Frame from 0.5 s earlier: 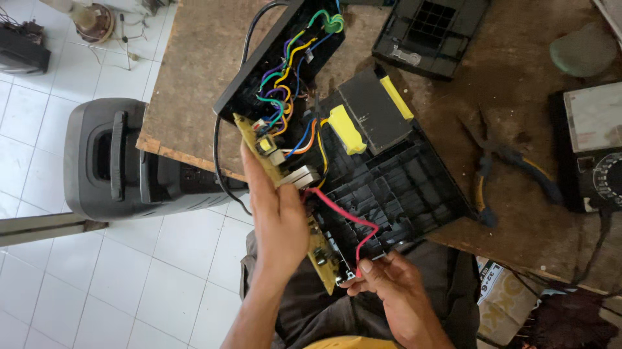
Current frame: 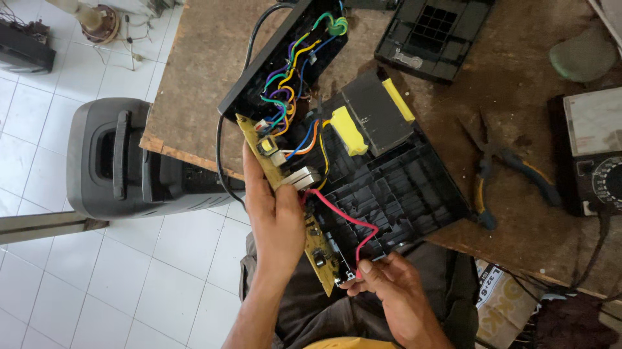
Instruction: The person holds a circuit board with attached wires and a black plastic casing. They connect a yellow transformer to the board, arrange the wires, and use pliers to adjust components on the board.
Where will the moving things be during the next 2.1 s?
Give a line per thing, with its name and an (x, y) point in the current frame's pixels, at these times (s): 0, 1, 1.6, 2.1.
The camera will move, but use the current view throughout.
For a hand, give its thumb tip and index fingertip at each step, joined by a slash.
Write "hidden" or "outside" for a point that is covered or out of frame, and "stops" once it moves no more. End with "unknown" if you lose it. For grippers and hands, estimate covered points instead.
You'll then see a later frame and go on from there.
yellow circuit board with wires: (288, 202) (290, 209) (294, 198) (265, 166)
black socket panel with colored wires: (278, 57) (278, 57) (278, 57) (278, 74)
left hand: (286, 189)/(254, 135) (291, 197)/(256, 146) (275, 178)/(265, 148) (260, 158)/(248, 127)
right hand: (364, 270)/(364, 276) (363, 268)/(363, 274) (334, 261)/(345, 253) (289, 92)/(283, 56)

